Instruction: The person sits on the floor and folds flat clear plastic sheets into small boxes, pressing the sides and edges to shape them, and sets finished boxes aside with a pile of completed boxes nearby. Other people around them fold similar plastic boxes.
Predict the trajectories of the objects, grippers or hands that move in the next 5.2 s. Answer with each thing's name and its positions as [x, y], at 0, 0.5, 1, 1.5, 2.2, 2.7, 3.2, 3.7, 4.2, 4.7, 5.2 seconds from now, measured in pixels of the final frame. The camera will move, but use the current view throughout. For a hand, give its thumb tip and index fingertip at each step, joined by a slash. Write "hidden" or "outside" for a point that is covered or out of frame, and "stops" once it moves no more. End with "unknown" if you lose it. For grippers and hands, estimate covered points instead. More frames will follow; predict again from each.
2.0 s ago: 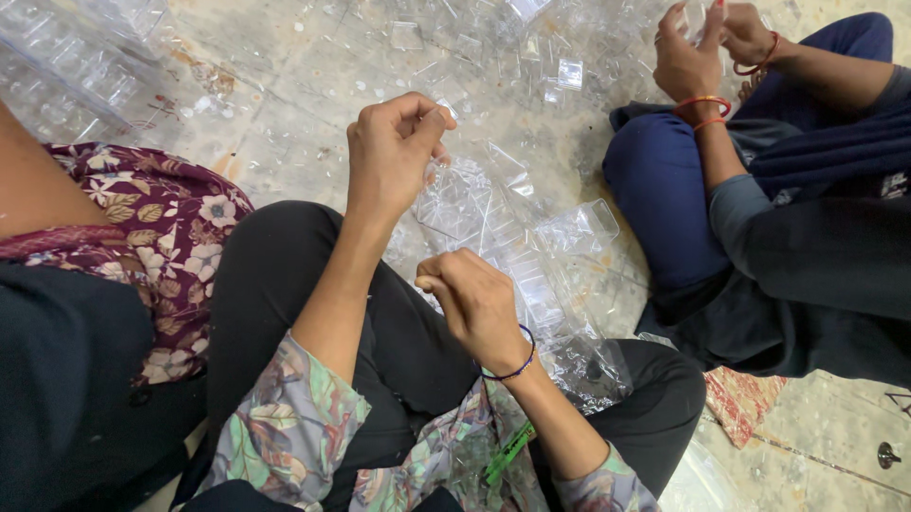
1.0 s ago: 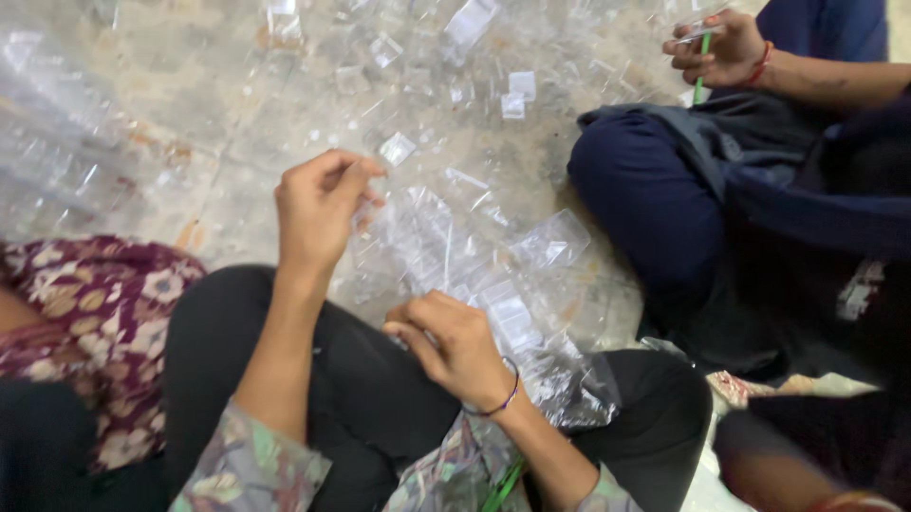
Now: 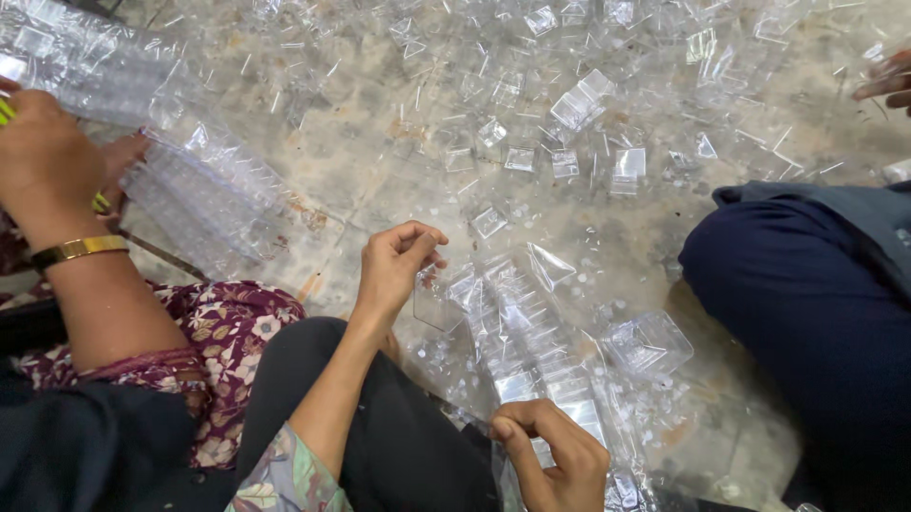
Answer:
small clear plastic box: [453, 348] [465, 336] [517, 332] [508, 319] [513, 331] [513, 327] [500, 323] [406, 240] [420, 230] [460, 341] [433, 404]
left hand: [432, 235]/[442, 244] [443, 234]/[455, 241] [522, 265]/[526, 269] [496, 244]/[509, 250] [509, 261]/[516, 260] [503, 255]/[516, 253] [486, 231]/[491, 227] [343, 179]/[363, 174] [377, 175]/[393, 168] [479, 301]/[485, 274] [471, 346]/[501, 328]
right hand: [505, 420]/[504, 422] [513, 394]/[512, 390] [506, 365]/[501, 347] [551, 353]/[547, 340] [549, 356]/[542, 361] [559, 358]/[546, 353] [524, 375]/[498, 377] [526, 269]/[525, 264] [514, 222]/[535, 184] [491, 339]/[505, 290] [571, 481]/[626, 432]

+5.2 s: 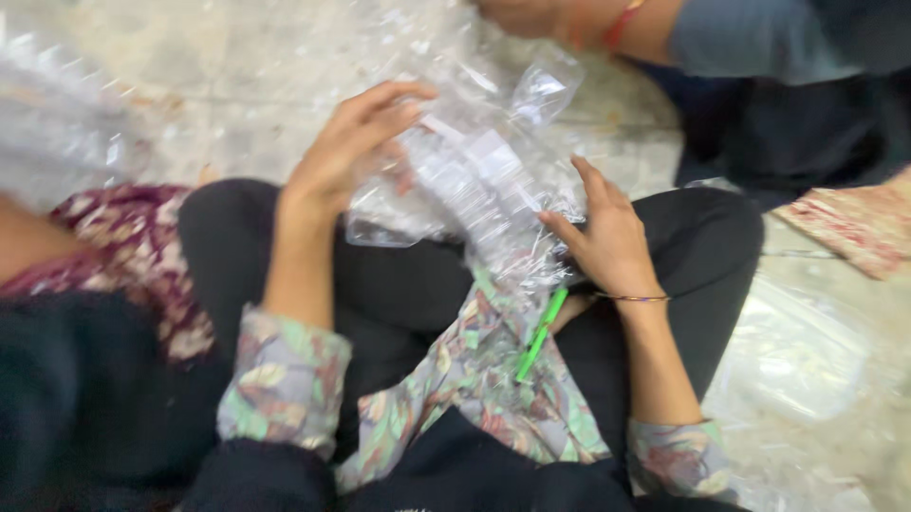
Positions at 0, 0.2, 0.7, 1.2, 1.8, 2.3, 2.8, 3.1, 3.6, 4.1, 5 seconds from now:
green utility knife: [541, 334] [541, 334] [538, 331] [662, 224] [552, 200] [530, 216] [532, 229] [551, 221] [541, 231] [537, 234] [534, 239]
small clear plastic box: [399, 192] [449, 216] [489, 252] [492, 262] [496, 243] [494, 236] [491, 232] [494, 225] [496, 227] stops
left hand: [411, 114]/[432, 100] [467, 138]/[488, 128] [481, 193]/[498, 169] [466, 193]/[499, 204] [471, 184]/[499, 210] [463, 185]/[485, 199] [450, 175]/[476, 190] [459, 181]/[471, 178] [467, 183]/[473, 180] [465, 185]/[472, 179] [474, 186]/[480, 181]
right hand: [535, 215]/[566, 159] [496, 249]/[508, 197] [547, 298]/[567, 299] [684, 182]/[663, 180] [567, 203]/[582, 199] [543, 211]/[560, 215] [547, 223]/[555, 224] [563, 200]/[567, 207] [547, 209]/[552, 227] [542, 215]/[544, 231] [533, 226]/[537, 239]

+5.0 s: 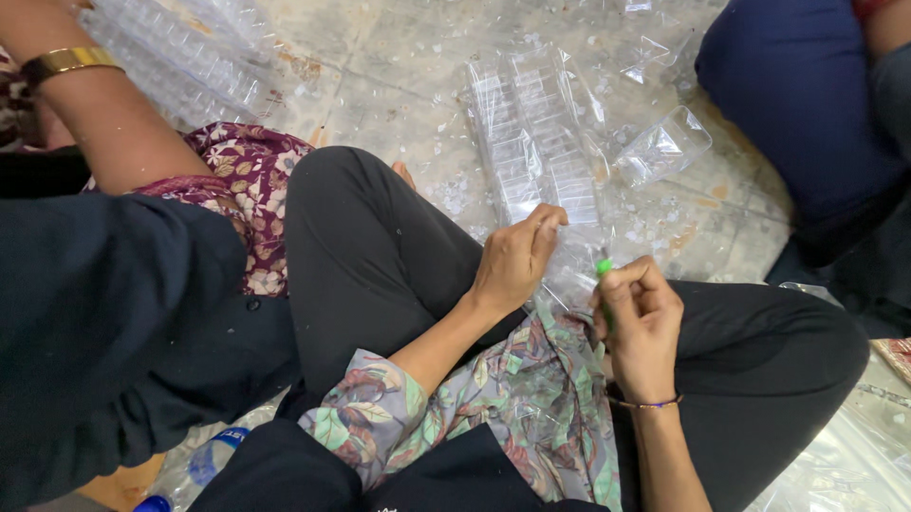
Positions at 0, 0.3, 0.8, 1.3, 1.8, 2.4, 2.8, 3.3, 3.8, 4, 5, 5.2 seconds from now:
green utility knife: [605, 292] [616, 275] [593, 301] [638, 285] [699, 287] [686, 304] [651, 284] [626, 298] [638, 305] [641, 304] [721, 219] [718, 231]
small clear plastic box: [569, 267] [576, 265] [576, 264] [580, 275] [625, 270] [623, 280] [580, 274] [564, 273] [605, 250] [611, 253] [670, 223] [666, 230]
left hand: [555, 220]/[562, 218] [554, 218]/[563, 219] [548, 214]/[562, 220] [564, 215]/[574, 233] [481, 160]/[519, 178] [490, 170]/[529, 193] [504, 172]/[536, 197] [541, 190]/[566, 211] [571, 223]/[591, 228] [584, 242]/[588, 236] [591, 297]/[603, 295] [578, 265]/[592, 263]
right hand: [603, 277]/[602, 292] [614, 274]/[621, 287] [585, 304]/[596, 296] [585, 293]/[625, 231] [676, 271]/[679, 240] [690, 277]/[673, 239] [622, 275]/[630, 238] [583, 294]/[615, 237] [685, 256]/[633, 262] [679, 258]/[640, 267] [667, 245]/[729, 196] [667, 258]/[734, 185]

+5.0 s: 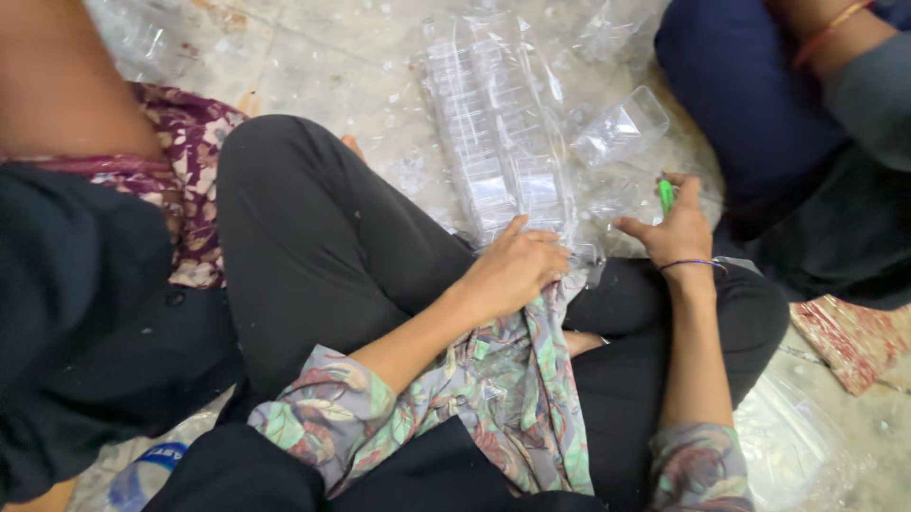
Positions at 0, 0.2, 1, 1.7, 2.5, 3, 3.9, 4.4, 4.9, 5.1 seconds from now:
green utility knife: [666, 199] [664, 211] [735, 237] [732, 237] [674, 215] [804, 124] [742, 171] [776, 146] outside outside
small clear plastic box: [626, 203] [625, 210] [625, 210] [625, 210] [636, 200] [726, 107] [682, 180] [661, 171] stops
long clear plastic packet of sheets: [501, 142] [495, 139] [535, 246] stops
left hand: [552, 276]/[563, 275] [542, 246]/[555, 244] [629, 391]/[642, 382] [605, 149]/[611, 143] unknown
right hand: [618, 224]/[673, 178] [618, 236]/[679, 167] [718, 205]/[742, 183] [721, 206]/[737, 188] [636, 231]/[686, 188] [735, 152]/[790, 117] [690, 207]/[748, 165] [723, 178]/[787, 102] outside/[591, 2] outside

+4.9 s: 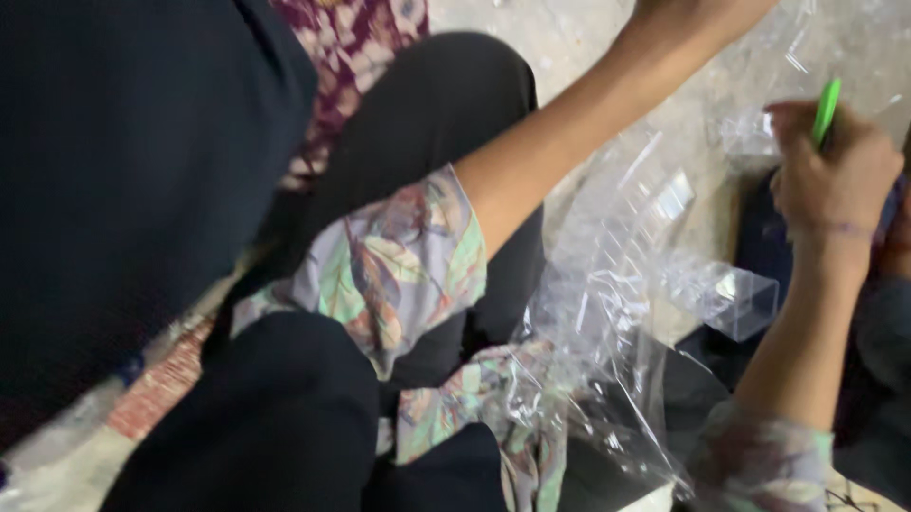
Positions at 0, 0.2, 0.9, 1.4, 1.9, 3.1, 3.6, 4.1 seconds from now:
green utility knife: [824, 117] [813, 25] [752, 24] [745, 176] [795, 154] [672, 235] [656, 243] [733, 228]
small clear plastic box: hidden hidden hidden [771, 67] [736, 93] [746, 104] [729, 111] [719, 137]
right hand: [792, 122]/[781, 119] [786, 5]/[772, 6] [724, 6]/[734, 0] [833, 92]/[774, 82] [804, 143]/[788, 157] [720, 201]/[701, 195] [707, 214]/[689, 201] [767, 188]/[756, 208]

